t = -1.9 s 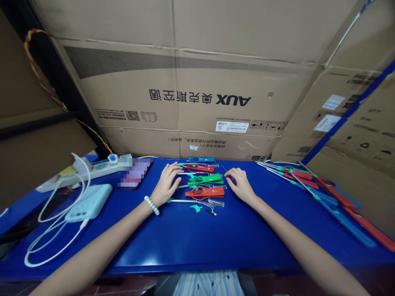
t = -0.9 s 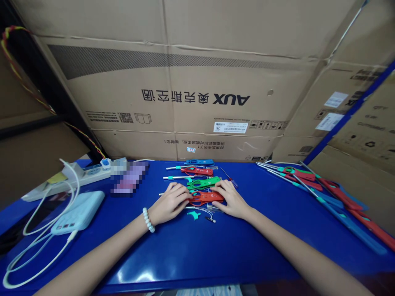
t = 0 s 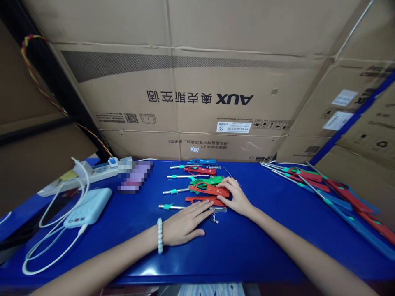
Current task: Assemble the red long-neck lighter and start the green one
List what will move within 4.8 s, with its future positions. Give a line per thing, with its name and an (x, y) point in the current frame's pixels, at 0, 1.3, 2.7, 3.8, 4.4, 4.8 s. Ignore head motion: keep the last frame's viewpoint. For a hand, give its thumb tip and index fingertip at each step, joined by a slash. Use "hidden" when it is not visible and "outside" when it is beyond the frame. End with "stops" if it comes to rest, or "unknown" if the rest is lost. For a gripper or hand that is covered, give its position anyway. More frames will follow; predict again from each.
red lighter cover shell: (210, 190) (213, 199) stops
red lighter base shell: (205, 201) (208, 214) (211, 213) stops
clear fuel tank: (219, 210) (217, 225) (223, 192) (220, 194) (216, 203) (216, 203)
left hand: (206, 235)/(216, 211) (209, 199)/(212, 200) (213, 198)/(210, 196) (210, 194)/(207, 205) (212, 202)/(208, 211) (213, 202)/(209, 213)
right hand: (218, 195)/(217, 189) (220, 233)/(219, 225) (221, 195)/(220, 195) (220, 197)/(216, 197) (217, 203)/(212, 205) (217, 204)/(212, 204)

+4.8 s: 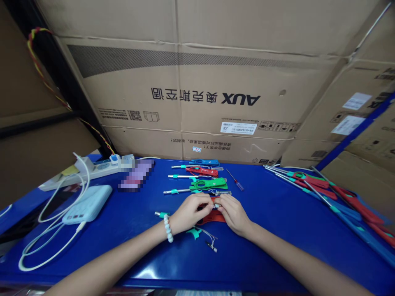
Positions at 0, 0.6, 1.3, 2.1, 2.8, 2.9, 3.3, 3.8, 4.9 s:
clear fuel tank: (218, 206) (217, 208) (222, 196) (227, 196) (225, 197) (225, 197) (226, 197) (222, 207) (219, 215)
left hand: (215, 205)/(210, 216) (214, 205)/(209, 216) (213, 196)/(212, 203) (201, 203)/(202, 205) (200, 209)/(200, 205) (205, 221)/(203, 218) (216, 232)/(214, 236) (210, 212)/(212, 217) (210, 214)/(209, 222)
right hand: (219, 207)/(214, 207) (218, 209)/(215, 211) (223, 198)/(218, 201) (223, 195)/(225, 197) (223, 196)/(223, 200) (223, 197)/(224, 201) (224, 197)/(225, 201) (219, 210)/(220, 210) (216, 219)/(218, 220)

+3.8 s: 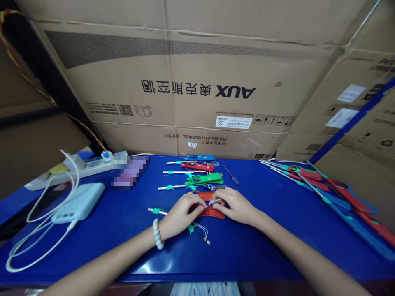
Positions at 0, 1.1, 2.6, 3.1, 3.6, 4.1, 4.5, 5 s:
red lighter base shell: (210, 212) (206, 212) (205, 210) (204, 212) (199, 211) (198, 210) (195, 209) (195, 209)
metal lighter neck with teal collar and wires: (164, 213) (162, 214) (161, 214) (159, 211) (171, 217) (170, 209) (169, 206) (166, 205)
clear fuel tank: (217, 201) (213, 210) (212, 210) (211, 209) (211, 208) (212, 207) (210, 207) (208, 208)
left hand: (205, 206)/(207, 211) (205, 209)/(203, 216) (206, 210)/(204, 217) (204, 207)/(203, 211) (177, 219)/(180, 217) (174, 209)/(187, 211) (171, 205)/(186, 209) (171, 203)/(184, 206)
right hand: (213, 205)/(214, 205) (211, 214)/(213, 214) (210, 213)/(212, 215) (208, 213)/(212, 213) (211, 210)/(212, 211) (213, 207)/(213, 210) (214, 207)/(209, 207) (212, 209)/(208, 209)

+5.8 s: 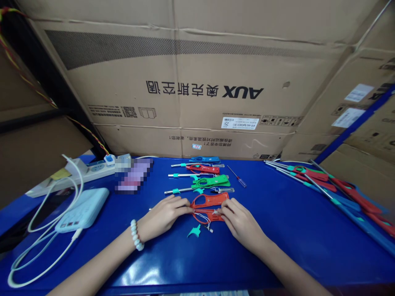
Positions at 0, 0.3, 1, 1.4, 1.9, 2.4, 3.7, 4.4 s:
left hand: (182, 210)/(196, 212) (182, 211)/(196, 212) (184, 212)/(199, 214) (187, 212)/(196, 213) (188, 212)/(192, 216) (189, 215)/(193, 216) (197, 218)/(204, 212) (192, 217)/(207, 213)
right hand: (224, 213)/(219, 217) (224, 213)/(220, 218) (224, 213)/(221, 219) (224, 213)/(222, 220) (224, 213)/(221, 220) (224, 214)/(218, 214) (220, 216)/(211, 212) (224, 213)/(222, 216)

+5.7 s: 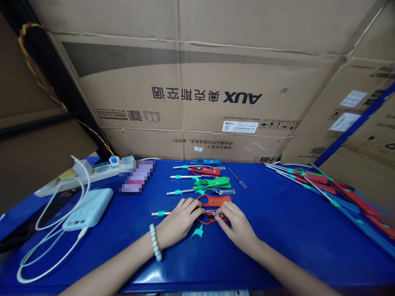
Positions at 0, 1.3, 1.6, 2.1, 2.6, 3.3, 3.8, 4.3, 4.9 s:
teal plastic trigger: (198, 232) (203, 224) (207, 216) (208, 216) stops
left hand: (193, 216)/(206, 215) (204, 222)/(206, 223) (207, 214)/(208, 215) (208, 214)/(209, 216) (209, 213)/(211, 213) (203, 209)/(209, 214) (204, 211)/(205, 217) (210, 217)/(204, 220) (210, 222)/(207, 222)
right hand: (218, 214)/(218, 219) (218, 214)/(217, 218) (219, 214)/(218, 219) (219, 214)/(219, 219) (219, 214)/(218, 218) (218, 213)/(218, 218) (218, 215)/(220, 222) (219, 216)/(218, 224) (221, 222)/(217, 223)

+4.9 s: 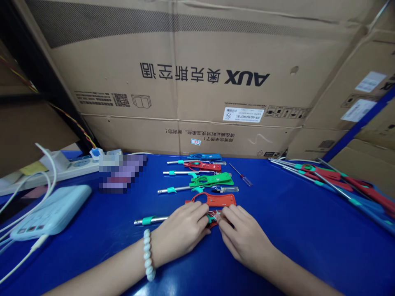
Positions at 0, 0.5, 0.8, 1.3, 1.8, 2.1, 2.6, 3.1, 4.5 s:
red lighter cover shell: (214, 200) (214, 200) (214, 200) (216, 200) (216, 198) (216, 198) (215, 195) (215, 200) (214, 214)
red lighter base shell: (212, 221) (213, 220) (213, 218) (219, 217) (219, 216) (217, 217) (217, 217) (217, 217) (214, 220)
metal lighter neck with teal collar and wires: (158, 220) (158, 220) (159, 215) (160, 212) stops
left hand: (210, 227)/(206, 227) (209, 226)/(208, 224) (209, 223)/(204, 226) (208, 223)/(204, 225) (207, 222)/(206, 223) (204, 214)/(210, 209) (197, 200)/(202, 203) (191, 194)/(197, 202) (191, 211)/(197, 211)
right hand: (223, 226)/(218, 227) (225, 224)/(216, 223) (225, 225)/(220, 230) (231, 194)/(227, 193) (231, 196)/(229, 194) (231, 194)/(230, 195) (238, 191)/(235, 196) (231, 205)/(232, 201) (235, 221)/(230, 212)

